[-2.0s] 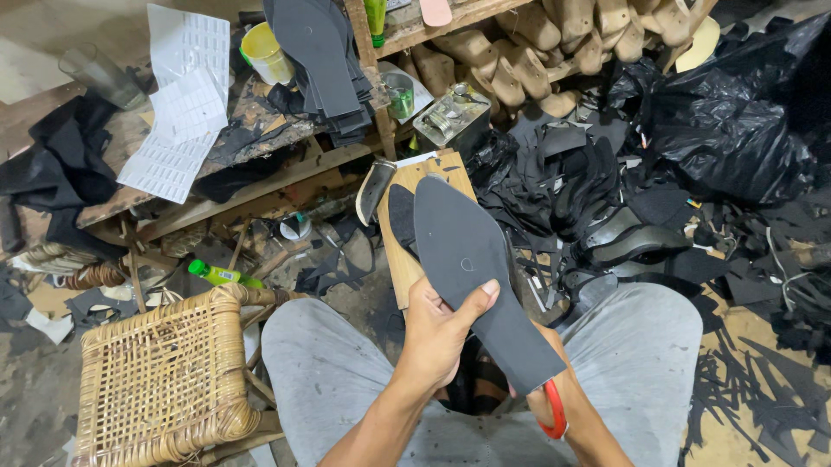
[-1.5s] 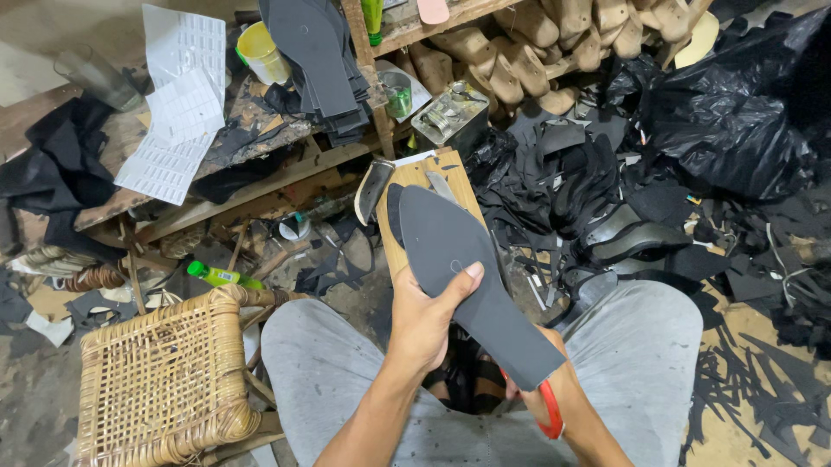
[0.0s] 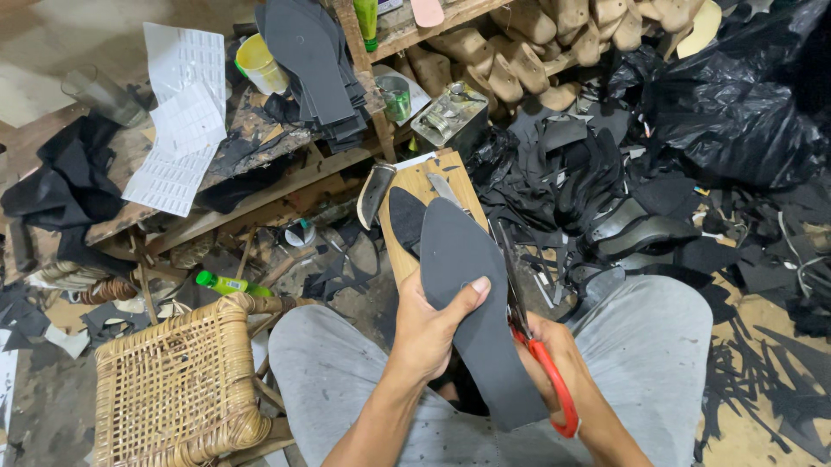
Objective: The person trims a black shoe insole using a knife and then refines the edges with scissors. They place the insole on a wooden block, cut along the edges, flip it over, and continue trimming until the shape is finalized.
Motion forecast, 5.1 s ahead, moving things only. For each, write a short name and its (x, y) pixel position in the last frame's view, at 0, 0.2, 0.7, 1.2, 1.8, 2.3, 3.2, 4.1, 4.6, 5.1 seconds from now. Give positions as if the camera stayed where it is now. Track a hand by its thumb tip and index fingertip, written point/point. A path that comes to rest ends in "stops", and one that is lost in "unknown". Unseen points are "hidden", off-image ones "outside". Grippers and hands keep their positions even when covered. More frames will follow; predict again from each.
flat black insole: (474, 306) (476, 310) (471, 312) (464, 319) (454, 322) (451, 321) (446, 327) (447, 276) (450, 278) (439, 243)
red-handled scissors: (527, 340) (528, 336) (528, 332) (520, 336) (521, 334) (516, 323) (510, 318) (527, 295) stops
left hand: (485, 285)/(480, 269) (488, 290)/(483, 273) (483, 296)/(480, 276) (472, 276)/(474, 256) (467, 278)/(469, 256) (464, 275)/(465, 245) (460, 284)/(462, 256) (361, 228)/(412, 229) (402, 245)/(408, 237) (449, 289)/(440, 244)
right hand: (504, 338)/(501, 347) (511, 337)/(507, 345) (510, 339)/(522, 359) (496, 339)/(505, 351) (503, 340)/(515, 360) (495, 328)/(507, 352) (490, 325)/(490, 334) (501, 325)/(484, 314) (511, 312)/(500, 301) (514, 296)/(497, 308)

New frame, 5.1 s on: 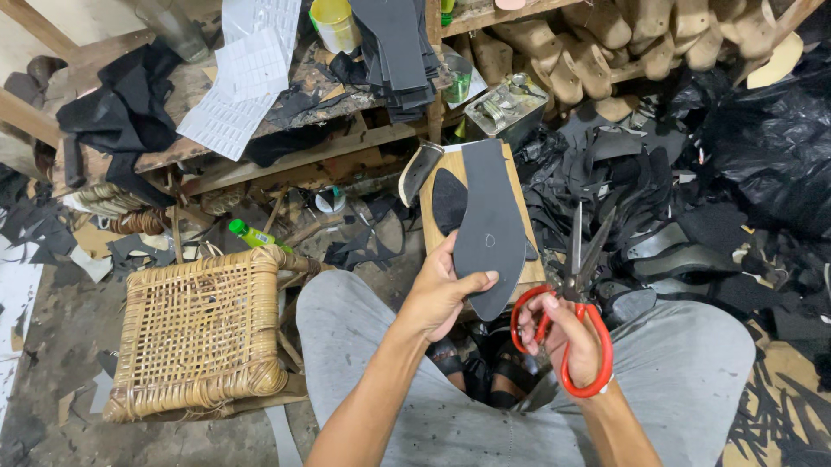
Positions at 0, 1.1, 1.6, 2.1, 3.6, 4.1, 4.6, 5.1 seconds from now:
flat black insole: (490, 231) (498, 222) (490, 229) (491, 232) (460, 246) (439, 261) (477, 264) (477, 244)
red-handled scissors: (571, 296) (562, 298) (558, 295) (557, 295) (566, 264) (553, 305) (533, 308) (533, 308)
left hand: (493, 278)/(489, 233) (476, 259)/(479, 232) (489, 267)/(486, 245) (484, 259)/(485, 245) (456, 210)/(451, 227) (420, 211)/(423, 227) (438, 218)/(436, 197) (426, 208)/(423, 198)
right hand: (554, 298)/(533, 306) (538, 296)/(525, 309) (533, 298)/(523, 309) (534, 299)/(525, 308) (564, 267)/(578, 262) (541, 292)/(556, 293) (558, 225)/(552, 219) (501, 271)/(497, 254)

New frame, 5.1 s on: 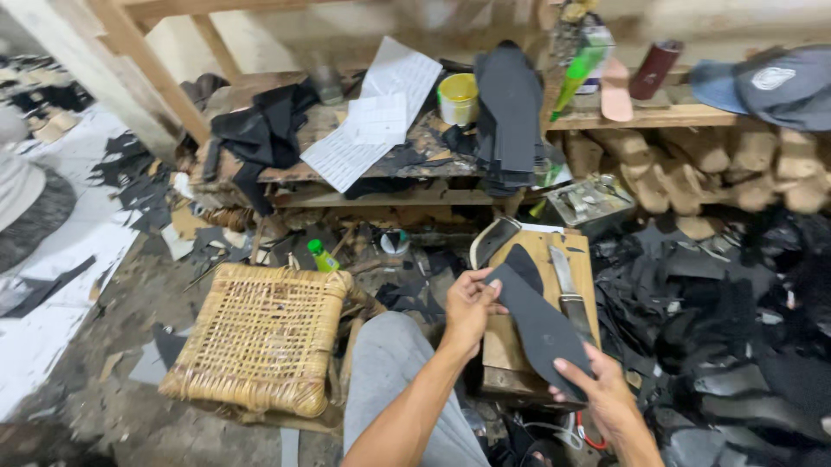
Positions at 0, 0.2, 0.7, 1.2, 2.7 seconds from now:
flat black insole: (540, 330) (551, 322) (614, 339) (607, 327) (436, 352)
black heeled shoe sole: (525, 269) (525, 269) (525, 269) (525, 269) (395, 352)
left hand: (497, 281)/(495, 271) (498, 281)/(500, 277) (534, 314)/(532, 314) (521, 319)/(504, 289) (381, 318)/(405, 291)
right hand: (559, 364)/(557, 345) (578, 360)/(577, 344) (656, 358)/(658, 322) (575, 352)/(578, 330) (459, 357)/(461, 350)

